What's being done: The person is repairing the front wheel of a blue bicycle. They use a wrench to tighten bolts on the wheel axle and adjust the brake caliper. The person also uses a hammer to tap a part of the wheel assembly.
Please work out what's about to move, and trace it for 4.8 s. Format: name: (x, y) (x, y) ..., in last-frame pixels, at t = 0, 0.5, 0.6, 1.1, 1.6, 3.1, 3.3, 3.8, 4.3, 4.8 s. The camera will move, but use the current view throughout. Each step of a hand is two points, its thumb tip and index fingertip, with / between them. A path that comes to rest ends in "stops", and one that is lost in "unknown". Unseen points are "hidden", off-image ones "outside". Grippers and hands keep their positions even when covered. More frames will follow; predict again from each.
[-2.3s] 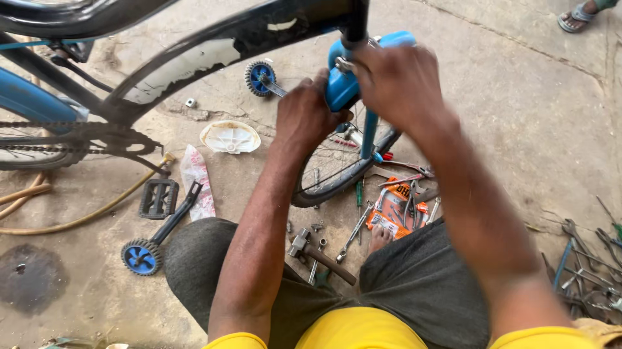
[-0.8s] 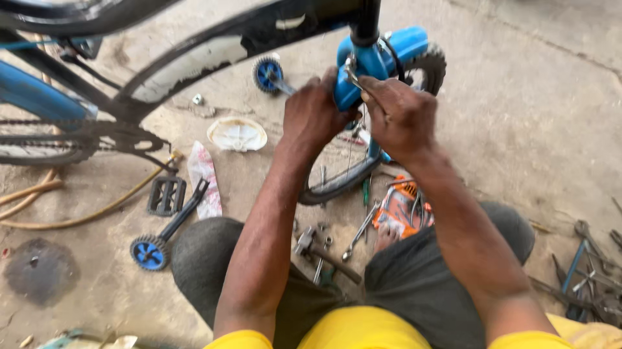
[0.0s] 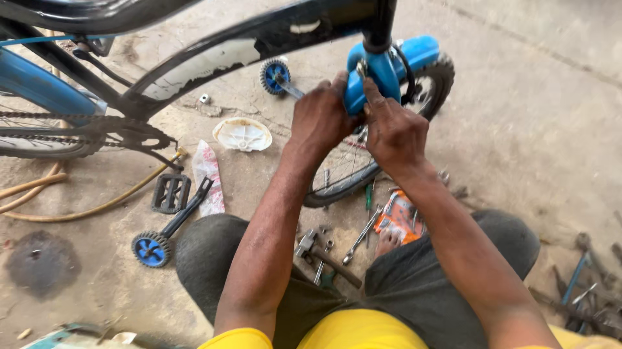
small silver wrench: (363, 74) (361, 67) (363, 72) (362, 66) (366, 66) (360, 66) (358, 72) (356, 63) (361, 67) (348, 89)
right hand: (367, 95)/(361, 74) (373, 64)/(368, 57) (368, 84)/(363, 69) (384, 60)/(375, 64) (383, 72)/(377, 66) (377, 60)/(371, 60) (365, 85)/(360, 70) (371, 59)/(364, 57) (375, 75)/(370, 72) (363, 108)/(362, 91)

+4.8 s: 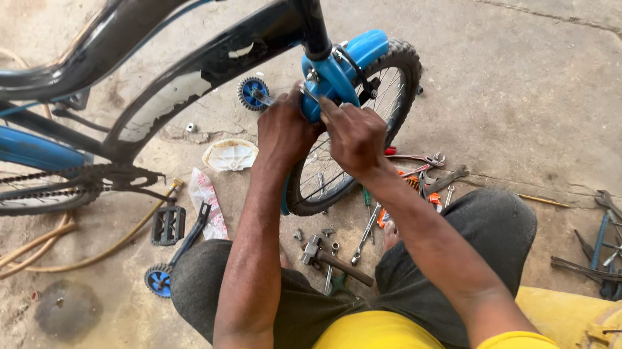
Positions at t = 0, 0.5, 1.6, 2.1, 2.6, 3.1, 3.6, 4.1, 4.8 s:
small silver wrench: (312, 95) (317, 79) (319, 78) (314, 81) (310, 73) (314, 86) (312, 74) (315, 97) (311, 91)
right hand: (329, 111)/(326, 94) (329, 87)/(324, 78) (331, 85)/(327, 80) (329, 107)/(324, 91) (326, 66)/(322, 70) (331, 107)/(327, 89) (322, 62)/(320, 60) (331, 115)/(326, 99) (322, 119)/(317, 95)

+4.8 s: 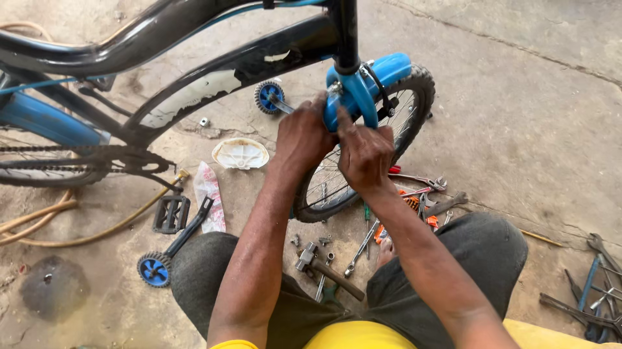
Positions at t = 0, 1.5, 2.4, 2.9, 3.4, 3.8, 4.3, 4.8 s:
small silver wrench: (337, 100) (341, 89) (339, 93) (339, 94) (340, 95) (336, 83) (344, 92) (344, 82)
right hand: (344, 128)/(343, 104) (350, 102)/(343, 86) (347, 114)/(346, 101) (351, 84)/(352, 85) (354, 118)/(351, 100) (353, 84)/(352, 82) (351, 110)/(350, 99) (359, 77)/(353, 74)

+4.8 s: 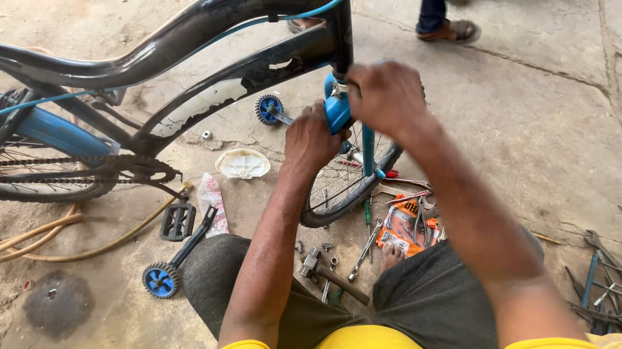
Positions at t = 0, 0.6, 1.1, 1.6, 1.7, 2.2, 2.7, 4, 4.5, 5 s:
small silver wrench: (342, 88) (342, 93) (342, 98) (342, 97) (342, 94) (337, 92) (332, 91) (325, 93) (326, 90) (328, 87)
left hand: (347, 133)/(320, 103) (347, 127)/(319, 101) (342, 125)/(320, 105) (343, 127)/(316, 104) (343, 128)/(317, 105) (344, 130)/(317, 106) (342, 132)/(317, 106) (339, 133)/(310, 104) (346, 134)/(315, 104) (331, 130)/(310, 97)
right hand: (357, 83)/(351, 81) (355, 96)/(362, 90) (352, 109)/(351, 99) (355, 100)/(352, 96) (358, 92)/(355, 92) (337, 87)/(347, 81) (353, 97)/(347, 93) (341, 99)/(349, 93) (340, 95)/(338, 87) (345, 90)/(343, 95)

